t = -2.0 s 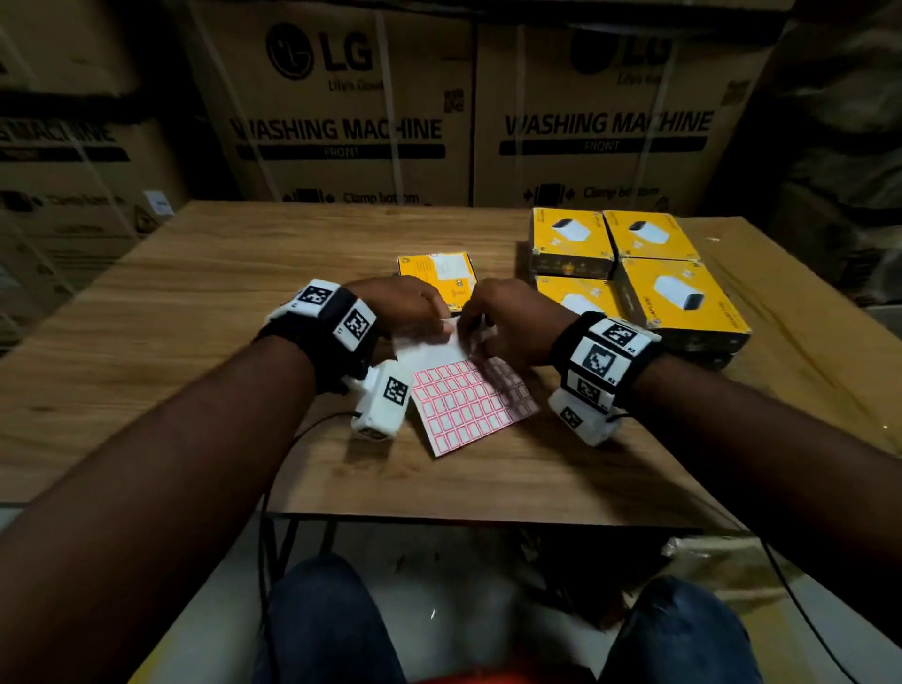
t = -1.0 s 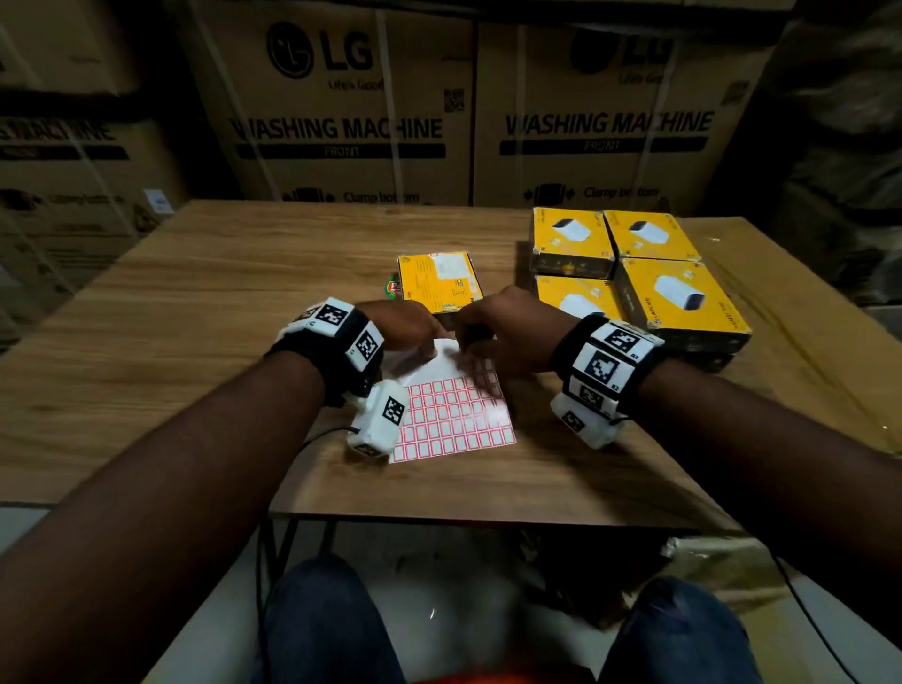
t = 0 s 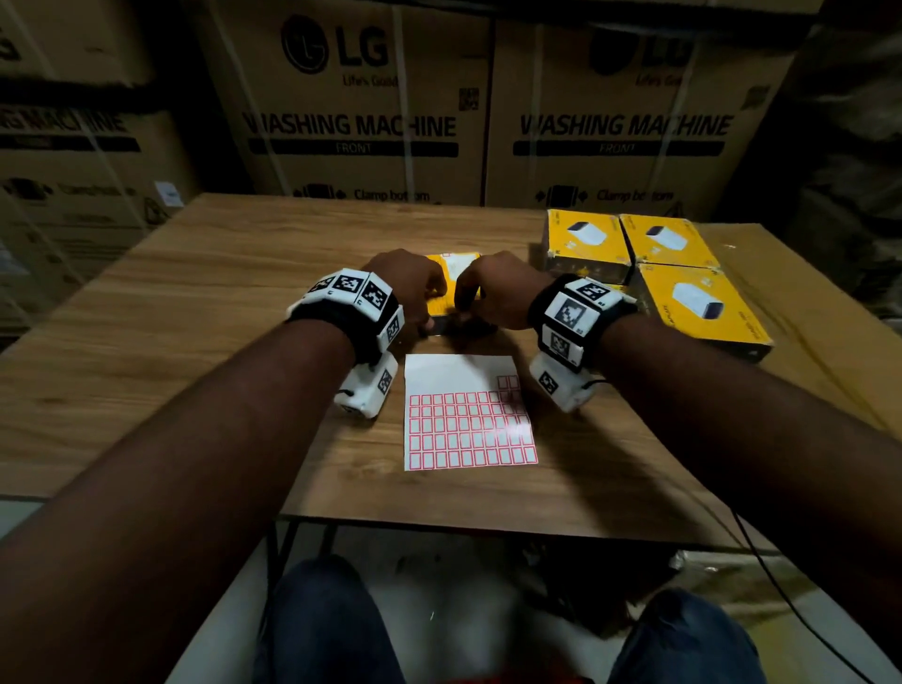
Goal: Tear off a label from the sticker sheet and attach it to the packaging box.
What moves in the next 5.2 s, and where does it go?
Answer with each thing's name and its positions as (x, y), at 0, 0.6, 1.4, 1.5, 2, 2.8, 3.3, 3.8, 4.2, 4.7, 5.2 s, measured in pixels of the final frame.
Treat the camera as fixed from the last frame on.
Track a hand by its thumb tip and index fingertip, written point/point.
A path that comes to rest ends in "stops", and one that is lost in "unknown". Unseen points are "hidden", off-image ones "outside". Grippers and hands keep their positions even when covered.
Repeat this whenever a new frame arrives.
left hand: (431, 323)/(443, 282) (427, 327)/(440, 283) (430, 326)/(440, 280) (431, 326)/(441, 281) (425, 326)/(439, 287) (427, 327)/(442, 285) (427, 327)/(441, 284) (426, 325)/(440, 284) (462, 316)/(440, 293) (430, 309)/(436, 289) (472, 313)/(442, 288)
right hand: (472, 306)/(458, 306) (466, 311)/(449, 304) (455, 309)/(454, 303) (455, 311)/(452, 305) (457, 319)/(457, 306) (454, 312)/(461, 305) (451, 315)/(465, 309) (456, 317)/(470, 308) (483, 324)/(474, 311) (451, 320)/(476, 312) (477, 320)/(481, 307)

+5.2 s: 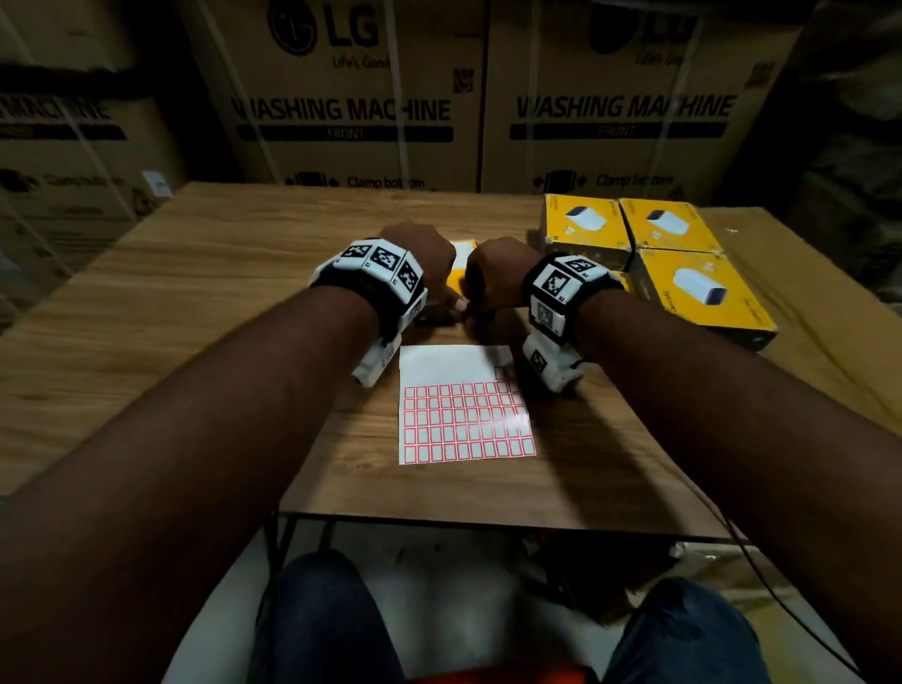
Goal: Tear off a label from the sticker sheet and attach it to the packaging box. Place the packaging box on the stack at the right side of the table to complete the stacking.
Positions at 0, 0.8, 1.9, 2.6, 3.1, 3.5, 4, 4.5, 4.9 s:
yellow packaging box: (457, 275) (443, 279) (453, 276) (446, 278) (447, 277) (459, 244) (528, 258) (579, 283) (590, 282)
left hand: (468, 301)/(437, 276) (421, 272)/(430, 277) (418, 297)/(432, 280) (411, 285)/(437, 272) (414, 318)/(422, 268) (427, 230)/(413, 214) (504, 257)/(507, 264) (552, 276)/(538, 290) (580, 296)/(558, 289)
right hand: (474, 309)/(478, 295) (450, 291)/(478, 283) (450, 309)/(472, 290) (472, 307)/(476, 285) (487, 314)/(491, 261) (483, 236)/(488, 214) (548, 225)/(570, 242) (597, 256)/(618, 260) (595, 271)/(618, 265)

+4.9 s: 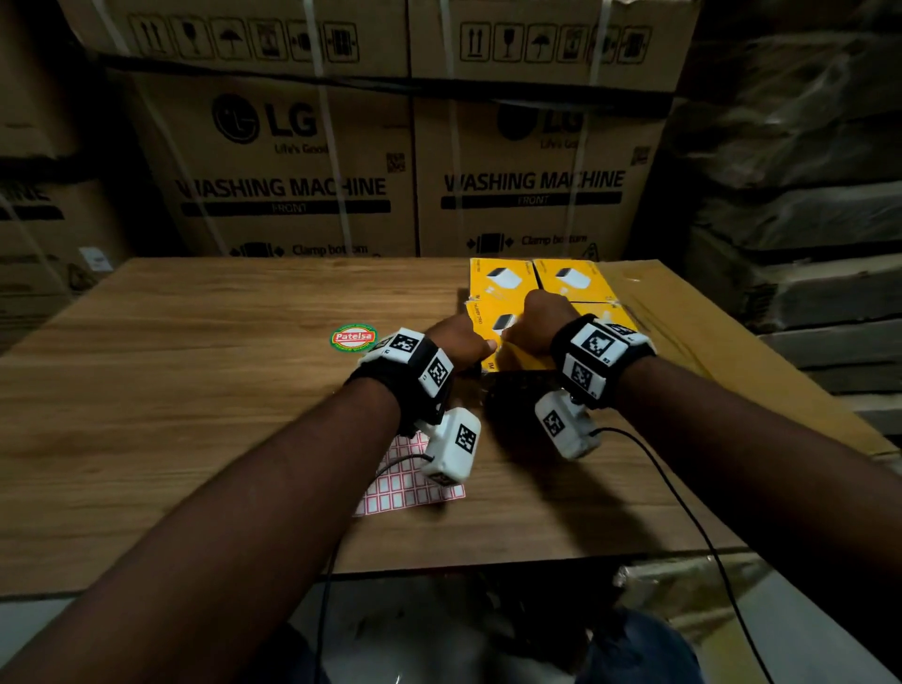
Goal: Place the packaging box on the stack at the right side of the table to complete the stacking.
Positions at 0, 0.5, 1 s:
left hand: (499, 347)/(483, 342) (501, 385)/(487, 343) (499, 376)/(485, 341)
right hand: (509, 325)/(529, 319) (516, 329)/(518, 338) (512, 331)/(518, 332)

